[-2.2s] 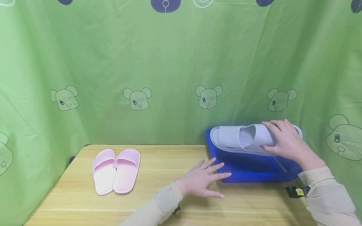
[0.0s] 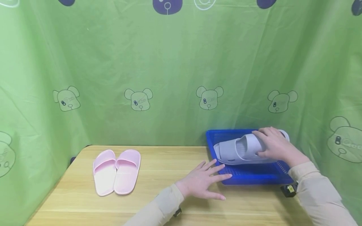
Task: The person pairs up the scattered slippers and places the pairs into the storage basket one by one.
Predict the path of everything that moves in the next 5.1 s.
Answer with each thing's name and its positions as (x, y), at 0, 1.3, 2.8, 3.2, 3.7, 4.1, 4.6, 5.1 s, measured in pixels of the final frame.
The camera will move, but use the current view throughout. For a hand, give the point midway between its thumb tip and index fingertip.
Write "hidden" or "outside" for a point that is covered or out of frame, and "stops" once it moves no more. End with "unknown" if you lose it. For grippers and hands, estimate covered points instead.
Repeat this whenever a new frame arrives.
right hand: (262, 142) (261, 138) (250, 129) (251, 128) (253, 128) (254, 128) (255, 129) (256, 132)

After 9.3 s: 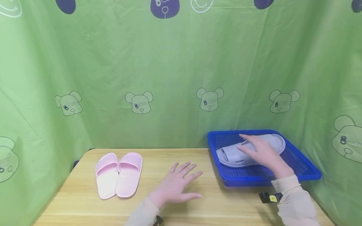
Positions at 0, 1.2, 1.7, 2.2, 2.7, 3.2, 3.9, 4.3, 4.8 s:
left hand: (211, 181) (182, 161) (171, 156) (159, 152) (145, 149) (133, 148) (120, 148) (115, 149) (113, 150)
right hand: (247, 140) (218, 150) (210, 152) (200, 155) (190, 158) (180, 161) (167, 167) (160, 169) (155, 169)

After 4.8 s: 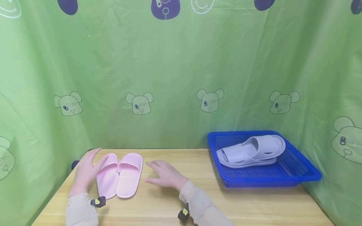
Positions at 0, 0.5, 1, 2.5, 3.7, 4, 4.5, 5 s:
pink slipper: (130, 175) (130, 175) (130, 175) (128, 170) (129, 170) (130, 169) (133, 168) (136, 167)
left hand: (113, 151) (114, 153) (119, 153) (122, 156) (122, 158) stops

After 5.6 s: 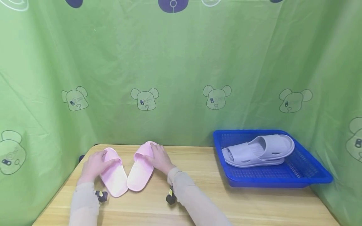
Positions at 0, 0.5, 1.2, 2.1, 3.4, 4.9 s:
pink slipper: (113, 173) (114, 171) (115, 170) (119, 167) (125, 163) (130, 159)
pink slipper: (143, 166) (145, 164) (150, 161) (158, 158) (165, 153) (167, 153)
left hand: (122, 154) (122, 153) (120, 152) (122, 151) (128, 149) (131, 149)
right hand: (156, 148) (160, 146) (168, 144) (177, 143) (185, 141) (186, 142)

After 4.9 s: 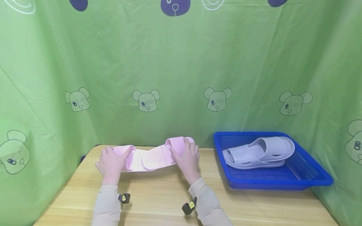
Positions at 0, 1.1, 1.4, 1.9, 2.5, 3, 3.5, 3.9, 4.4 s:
pink slipper: (131, 160) (135, 160) (137, 161) stops
pink slipper: (167, 154) (167, 154) (167, 154) (166, 155) (165, 155) (164, 155) (162, 155) (159, 155) (156, 156)
left hand: (133, 149) (138, 149) (140, 149) (143, 150) (145, 150) (146, 150) (144, 150) stops
right hand: (186, 143) (186, 143) (185, 143) (185, 143) (184, 144) (183, 144) (181, 145) (178, 146) (174, 148)

